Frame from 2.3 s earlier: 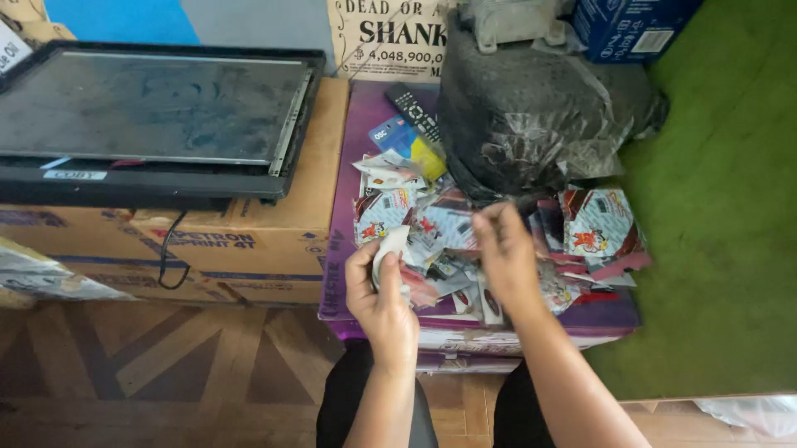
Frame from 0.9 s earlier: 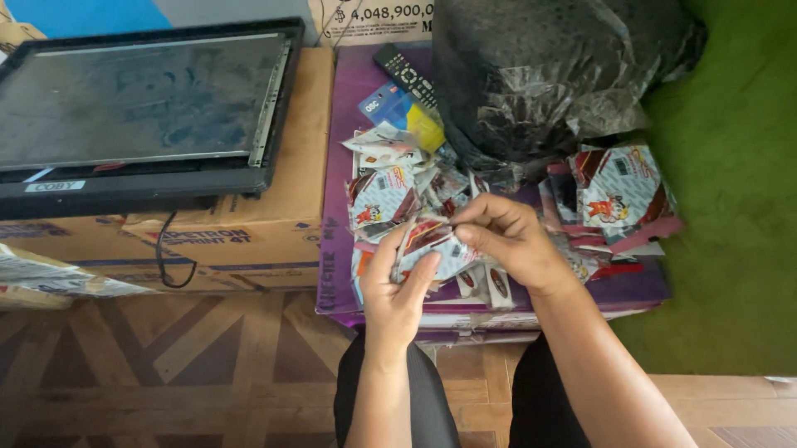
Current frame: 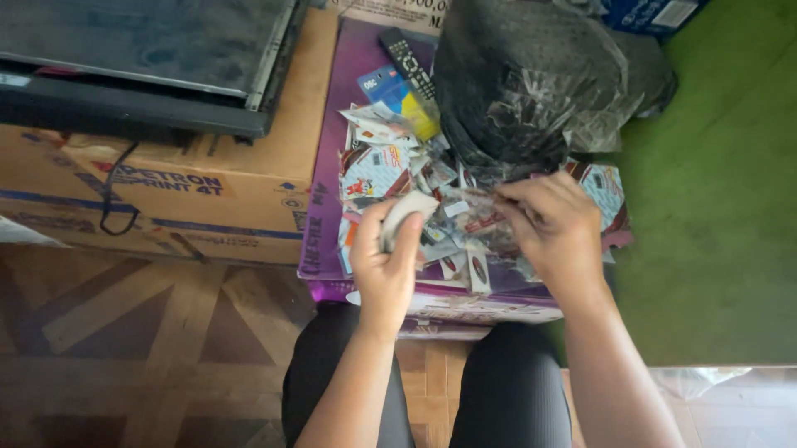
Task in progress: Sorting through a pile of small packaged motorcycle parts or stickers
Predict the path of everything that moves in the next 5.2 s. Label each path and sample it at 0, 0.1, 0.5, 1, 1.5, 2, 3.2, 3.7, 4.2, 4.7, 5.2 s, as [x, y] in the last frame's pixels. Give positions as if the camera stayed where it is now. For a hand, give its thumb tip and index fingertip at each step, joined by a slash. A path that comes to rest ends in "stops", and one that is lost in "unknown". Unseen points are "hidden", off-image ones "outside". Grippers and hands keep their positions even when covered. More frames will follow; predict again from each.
white wiping cloth: [406, 215] [393, 217] [354, 219] [392, 220] [384, 222] [380, 222] [367, 220] [377, 223] [431, 224] [448, 213] [454, 218]
maroon and white cartoon packet: [479, 214] [488, 223] [492, 223] stops
maroon and white cartoon packet: [600, 197] [600, 197] [600, 197] [599, 236] [598, 274] [591, 279] [591, 279] [591, 279] [591, 279] hidden hidden
large clear parts bag with pink edges: hidden hidden hidden [609, 258] [603, 237] [589, 254] stops
left hand: [415, 219]/[413, 209] [405, 217]/[394, 206] [349, 220]/[343, 202] [393, 223]/[388, 214] [392, 222]/[383, 211] [381, 225]/[378, 212] [367, 227]/[364, 207] [378, 222]/[370, 211] [429, 227]/[433, 219] [438, 225]/[445, 210] [440, 228]/[452, 215]
right hand: [495, 205]/[497, 191] [505, 200]/[503, 194] [438, 249]/[441, 216] [532, 248]/[569, 205] [552, 285]/[594, 277] [448, 250]/[441, 206] [443, 239]/[424, 198] [480, 358]/[486, 338] [399, 371]/[398, 369] [354, 369]/[351, 363] [365, 406]/[361, 401]

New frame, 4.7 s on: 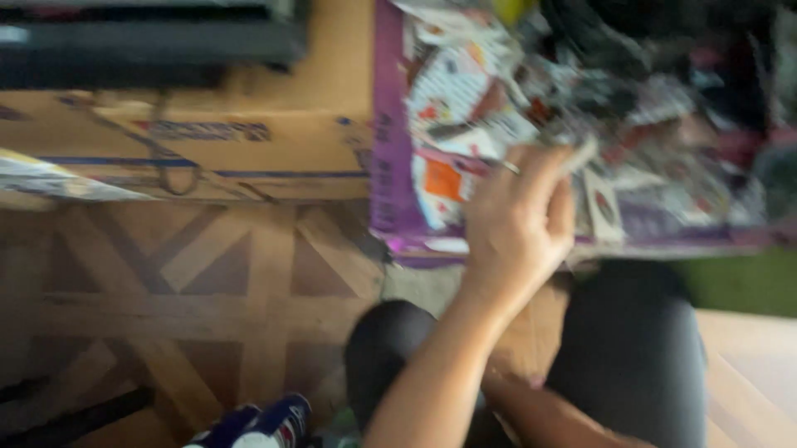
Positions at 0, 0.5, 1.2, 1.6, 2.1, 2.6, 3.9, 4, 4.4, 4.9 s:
white wiping cloth: [577, 157] [589, 166] [601, 185] [562, 179] [391, 100] [401, 123] [391, 149] [395, 150] [379, 132] [382, 143]
white and orange packet: [448, 19] [448, 19] [448, 19] [448, 19] [448, 19] [425, 7] [481, 60] outside outside outside
white and pink sprocket packet: hidden hidden hidden hidden hidden hidden hidden [459, 42] [459, 42] [425, 38]
left hand: [558, 173]/[574, 153] [565, 181]/[589, 163] [587, 200]/[597, 175] [561, 194]/[563, 169] [384, 95]/[358, 83] [405, 116]/[377, 98] [392, 144]/[379, 130] [398, 149]/[386, 135] [378, 145]/[372, 128] [391, 146]/[383, 138]
right hand: [436, 306]/[433, 300] [450, 342]/[446, 337] outside [749, 157]/outside [629, 164]/[632, 151] [437, 23]/[445, 18] [560, 64]/[562, 72] [685, 19]/[674, 28] outside [427, 52]/outside

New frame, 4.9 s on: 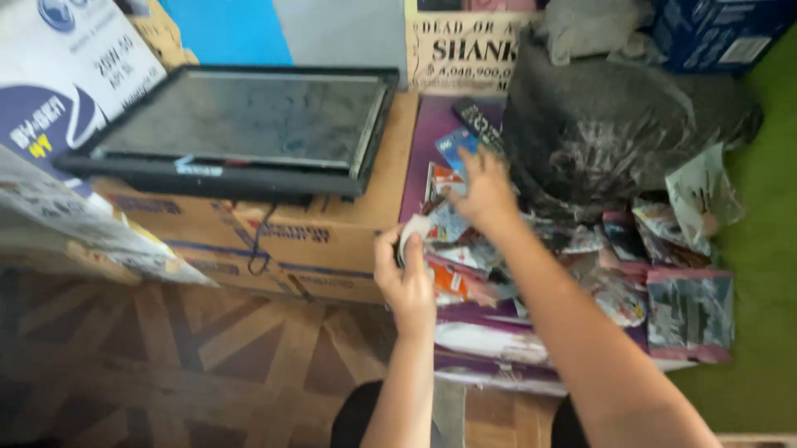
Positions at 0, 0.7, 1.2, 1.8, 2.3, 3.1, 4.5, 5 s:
white wiping cloth: [412, 234] [432, 232] [458, 243] [441, 270] [408, 262] [366, 252] [458, 240] [386, 225]
white and pink sprocket packet: [445, 183] [454, 214] [452, 215] [461, 219] [401, 209] [384, 218] [328, 219] [328, 219]
maroon and white cartoon packet: [448, 221] [448, 221] [448, 221] [448, 221] [448, 221] [455, 233] [425, 213] [424, 221]
left hand: [418, 236]/[413, 231] [440, 230]/[437, 221] [457, 235]/[473, 227] [450, 236]/[443, 218] [391, 220]/[387, 222] [376, 237]/[372, 240] [451, 250]/[457, 237] [374, 213]/[377, 192]
right hand: [446, 191]/[462, 152] [465, 195]/[457, 196] [450, 207]/[452, 235] [467, 185]/[468, 190] [458, 217]/[460, 209] [453, 243]/[472, 214] [457, 198]/[451, 194] [449, 201]/[444, 195]

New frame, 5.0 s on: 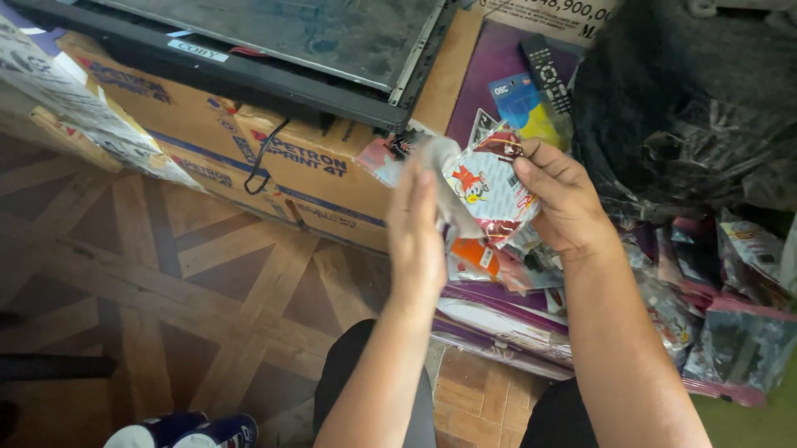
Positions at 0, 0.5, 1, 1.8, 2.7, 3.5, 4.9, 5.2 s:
white wiping cloth: [445, 180] [465, 190] [483, 228] [444, 226] [430, 215] [486, 197] hidden [498, 230]
maroon and white cartoon packet: [493, 185] [500, 184] [514, 176] [454, 190] [431, 152] [425, 153] stops
blue and white MBT packet: hidden hidden hidden [506, 161] [515, 156] [490, 170] [502, 164] [493, 164]
left hand: [439, 164]/[438, 135] [464, 181]/[464, 163] [486, 196]/[493, 236] [443, 191]/[442, 199] [420, 161]/[400, 175] [519, 209]/[499, 170] [525, 219]/[515, 191] [489, 201]/[492, 193]
right hand: [518, 165]/[511, 156] [527, 155]/[519, 148] [543, 150]/[535, 145] [521, 192]/[520, 178] [534, 183]/[539, 171] [522, 171]/[515, 167] [529, 164]/[530, 157] [537, 165]/[533, 159]

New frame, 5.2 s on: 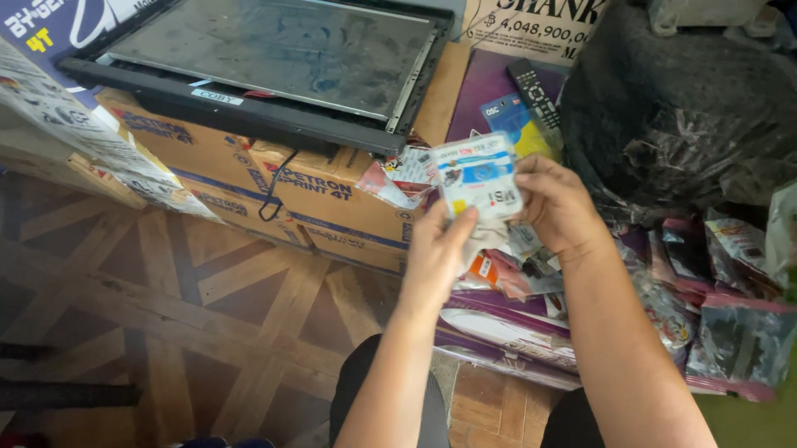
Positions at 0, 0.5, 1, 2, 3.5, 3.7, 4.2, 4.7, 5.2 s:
white wiping cloth: [486, 239] [419, 217] [448, 230] hidden [480, 268] [449, 227] [422, 241] [387, 196] [414, 203]
blue and white MBT packet: [478, 178] [411, 165] [420, 161] [420, 161] [420, 161] [420, 161] [420, 161] hidden hidden
yellow and blue dotted packet: hidden [500, 178] [503, 187] [482, 199] [501, 207] [492, 206] [439, 193] [419, 168] [425, 160]
left hand: [475, 211]/[479, 205] [406, 193]/[399, 207] [458, 228]/[457, 216] [449, 205]/[450, 174] [503, 216]/[497, 215] [491, 217]/[463, 202] [427, 196]/[422, 193] [422, 187]/[394, 204] [426, 208]/[421, 188]
right hand: [522, 176]/[518, 172] [509, 187]/[522, 171] [513, 180]/[521, 183] [503, 177]/[497, 177] [513, 166]/[513, 171] [515, 168]/[513, 171] [525, 159]/[509, 164] [500, 202]/[513, 179] [544, 162]/[538, 167]

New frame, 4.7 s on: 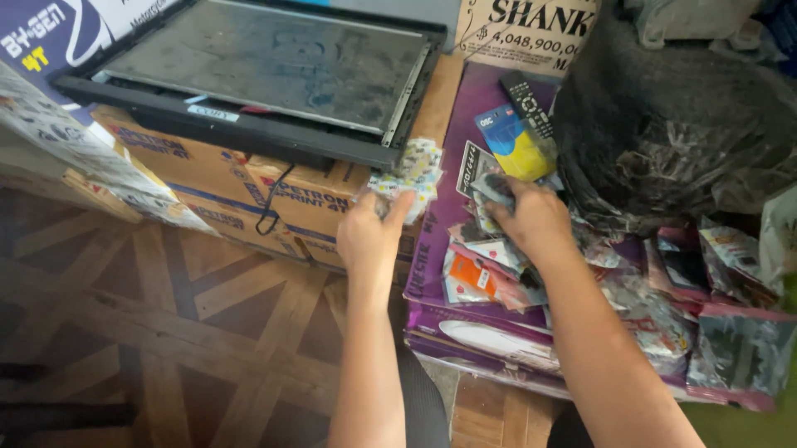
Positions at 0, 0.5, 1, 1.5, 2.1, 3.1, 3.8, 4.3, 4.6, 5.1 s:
white wiping cloth: [380, 205] [405, 212] [486, 227] [458, 234] [428, 241] [360, 206] [403, 222] [550, 243] [480, 205] [487, 283]
white and orange packet: [496, 193] [503, 183] [451, 202] [467, 244] [477, 223] [390, 179] [398, 178] stops
white and orange packet: hidden hidden hidden hidden hidden [490, 216] [505, 213] [504, 206] [499, 250] [515, 220]
left hand: [414, 196]/[387, 212] [417, 217]/[411, 198] [515, 230]/[494, 201] [407, 209]/[411, 189] [464, 240]/[454, 235] [411, 199]/[375, 218] [411, 208]/[407, 196] [539, 247]/[555, 220] [466, 220]/[489, 189] [508, 241]/[499, 197]
right hand: [494, 208]/[506, 184] [535, 169]/[529, 173] [490, 200]/[478, 198] [491, 215]/[481, 212] [496, 191]/[494, 188] [461, 243]/[476, 216] [529, 170]/[529, 182] [530, 172]/[524, 178] [499, 196]/[494, 206] [538, 161]/[536, 176]

